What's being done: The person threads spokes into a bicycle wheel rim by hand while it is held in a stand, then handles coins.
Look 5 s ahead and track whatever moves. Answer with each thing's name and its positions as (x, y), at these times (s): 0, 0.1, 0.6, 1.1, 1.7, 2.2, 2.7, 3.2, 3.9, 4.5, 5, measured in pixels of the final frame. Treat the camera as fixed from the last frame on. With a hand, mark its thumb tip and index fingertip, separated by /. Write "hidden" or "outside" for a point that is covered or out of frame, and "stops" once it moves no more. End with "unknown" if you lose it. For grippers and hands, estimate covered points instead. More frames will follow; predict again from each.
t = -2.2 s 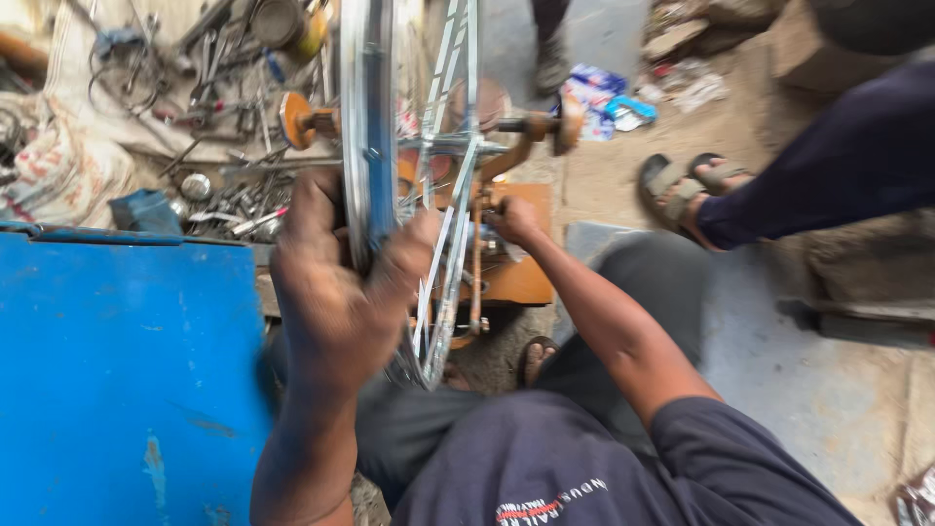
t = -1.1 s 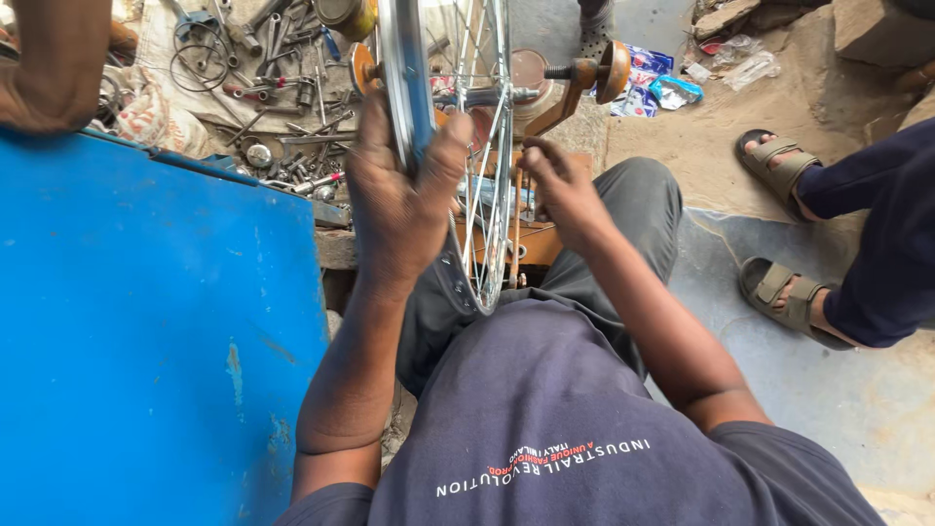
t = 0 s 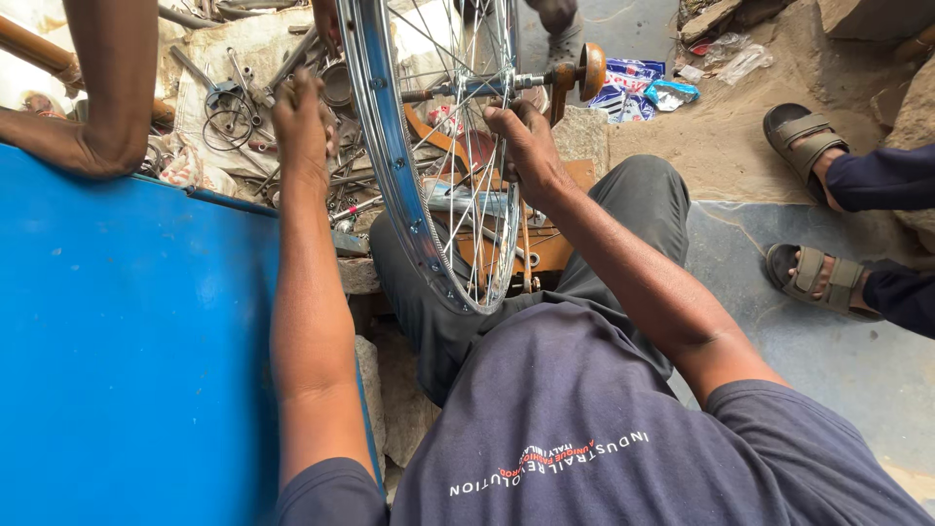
spoked bicycle wheel: (435, 139) (437, 142) (437, 139) (436, 136) (434, 126) (438, 140) (445, 145) (439, 148) (453, 147) (438, 152) (449, 152)
round orange screw knob: (318, 105) (327, 103) (316, 103) (344, 95) (351, 96) (356, 96) (364, 99) (361, 100) (355, 101) stops
left hand: (319, 88)/(321, 88) (355, 88)/(317, 50) (304, 67)/(322, 79) (377, 98)/(368, 67) (407, 63)/(383, 36) (364, 108)/(331, 60) (331, 77)/(315, 62) (307, 70)/(322, 76) (435, 74)/(421, 34) (457, 62)/(464, 51) (455, 59)/(455, 68)

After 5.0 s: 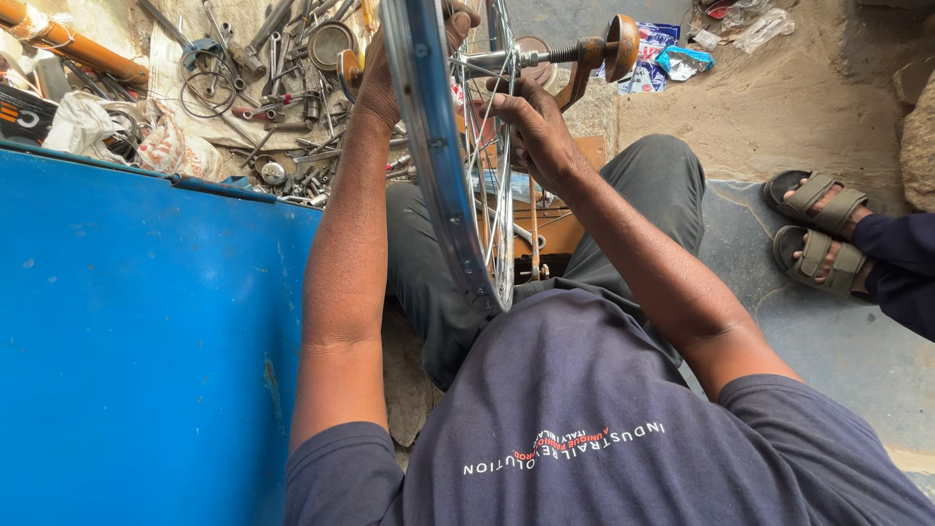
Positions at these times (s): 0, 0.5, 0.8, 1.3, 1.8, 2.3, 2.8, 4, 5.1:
spoked bicycle wheel: (453, 131) (451, 129) (449, 130) (451, 138) (458, 140) (443, 141) (451, 141) (451, 87) (457, 146)
round brown-orange screw knob: (621, 47) (617, 45) (614, 49) (613, 51) (612, 52) (604, 49) (604, 54) (586, 37) (603, 53)
left hand: (461, 27)/(460, 36) (449, 26)/(455, 18) (453, 29)/(460, 26) (446, 32)/(457, 30) (459, 76)/(447, 36) (423, 47)/(441, 35) (448, 51)/(446, 40) (425, 12)/outside (358, 7)/(361, 29)
right hand: (500, 101)/(495, 90) (605, 76)/(623, 72) (594, 81)/(614, 12) (603, 80)/(610, 17) (603, 90)/(612, 22) (618, 30)/(616, 70) (582, 82)/(597, 27) (570, 25)/(573, 13) (579, 8)/(587, 50)

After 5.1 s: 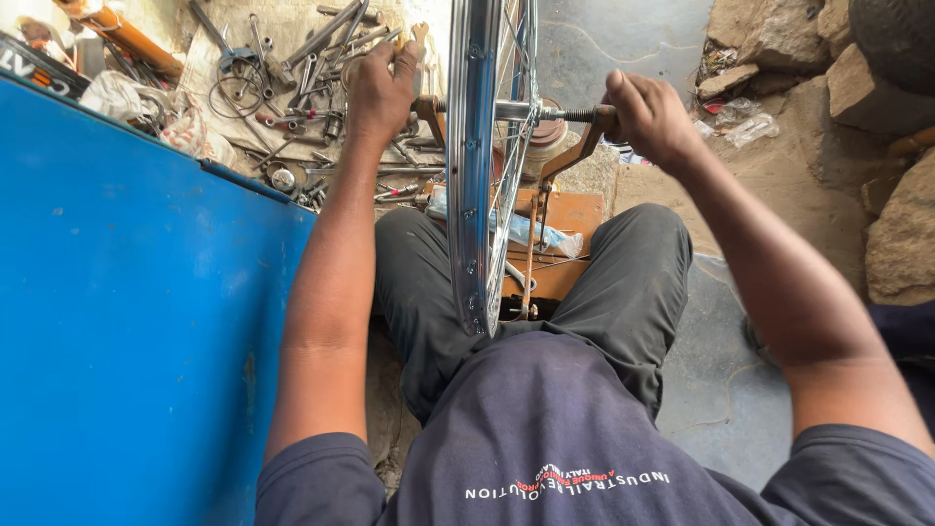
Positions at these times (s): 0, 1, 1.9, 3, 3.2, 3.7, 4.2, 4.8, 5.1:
round orange screw knob: (386, 102) (398, 100) (383, 131) stops
round brown-orange screw knob: (625, 114) (627, 114) (634, 160) stops
left hand: (413, 44)/(410, 63) (417, 70)/(411, 70) (420, 150)/(379, 132) (425, 236)/(424, 213) (424, 241)/(420, 222) (450, 257)/(440, 232) (429, 244)/(427, 222) (425, 242)/(416, 230) (438, 239)/(419, 225)
right hand: (609, 74)/(610, 111) (627, 79)/(616, 98) (614, 245)/(622, 225) (665, 513)/(614, 487) (656, 492)/(605, 474) (641, 480)/(591, 461) (630, 476)/(582, 455) (638, 492)/(588, 468) (632, 504)/(588, 486)

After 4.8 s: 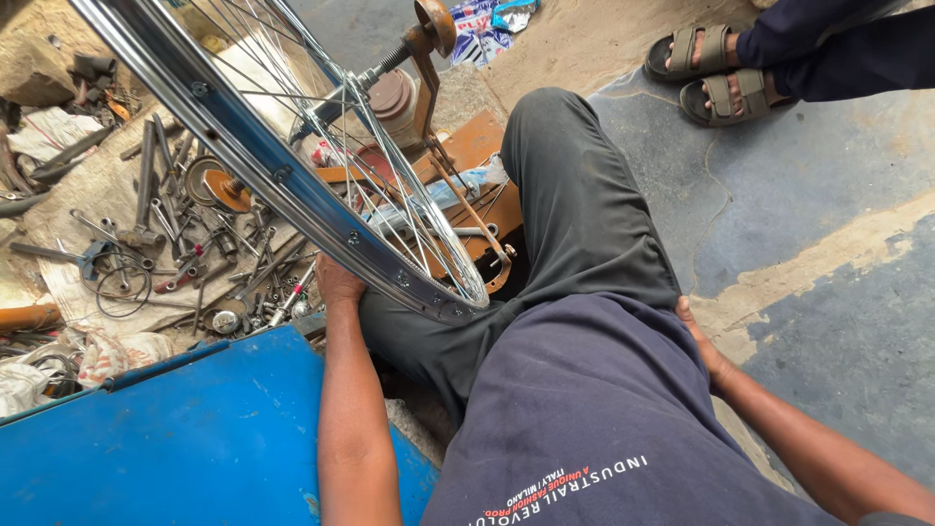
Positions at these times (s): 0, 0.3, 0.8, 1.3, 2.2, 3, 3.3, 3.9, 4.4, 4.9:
handful of coins: hidden hidden hidden (703, 179) (558, 119) (602, 157) (601, 158) (605, 190) (605, 175) (618, 176)
left hand: (368, 250)/(354, 247) (371, 240)/(351, 241) (382, 237)/(357, 220) (399, 245)/(373, 230) (429, 285)/(418, 277) (621, 188)/(600, 153) (605, 198)/(616, 170) (581, 171)/(568, 156) (578, 185)/(562, 160) (582, 194)/(563, 179)
right hand: (684, 297)/(638, 311) (684, 311)/(647, 325) (665, 344)/(662, 312) (743, 151)/(691, 167) (625, 46)/(521, 81) (686, 78)/(572, 108) (681, 77)/(558, 120) (656, 101)/(547, 159) (669, 89)/(561, 123) (675, 91)/(569, 111)

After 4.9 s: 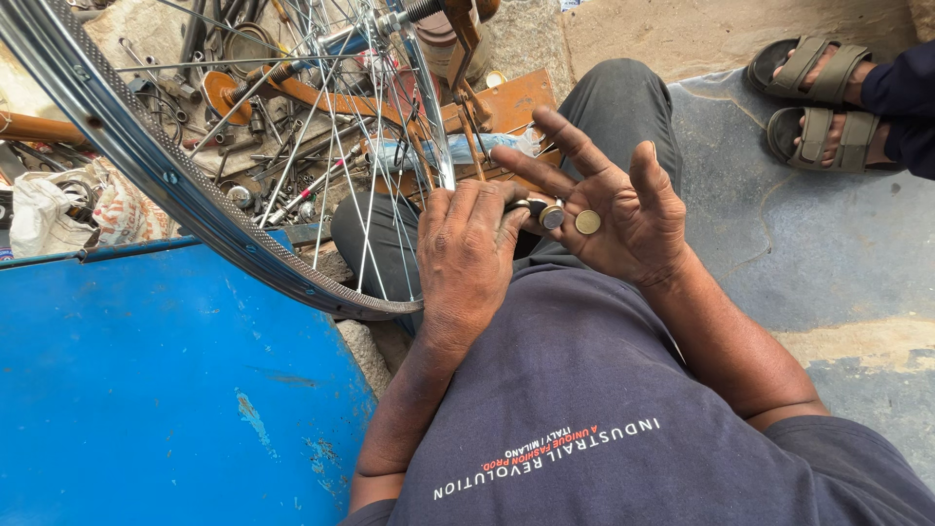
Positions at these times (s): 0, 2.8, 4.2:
round orange screw knob: (228, 98) (228, 98) (187, 37)
left hand: (529, 216)/(515, 192) outside outside/(198, 10)
right hand: (654, 148)/(545, 116) (725, 214)/(730, 226) (651, 317)/(650, 307)

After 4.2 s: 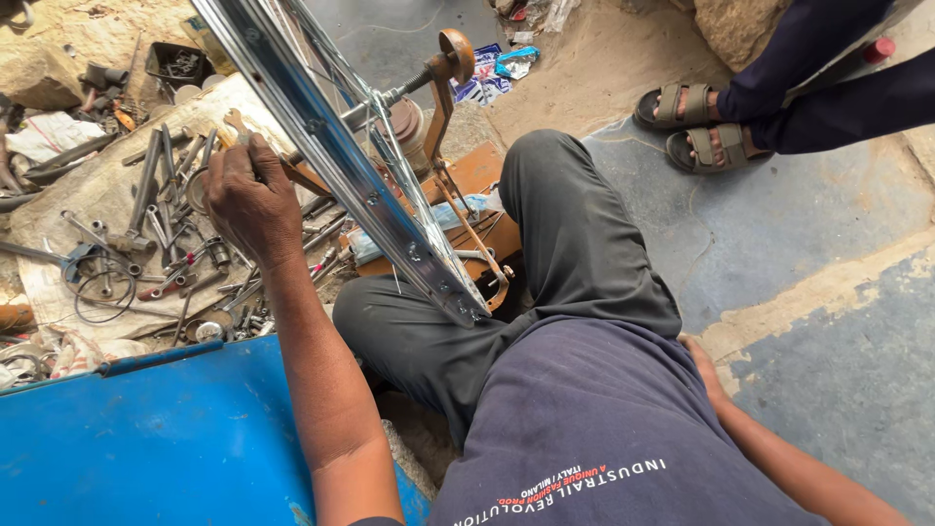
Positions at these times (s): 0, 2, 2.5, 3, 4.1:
round brown-orange screw knob: (457, 56) hidden hidden (458, 49) (442, 39)
left hand: (253, 137)/(259, 161) (276, 164)/(273, 160) (275, 161)/(276, 164) (263, 154)/(262, 157) (294, 133)/(260, 119)

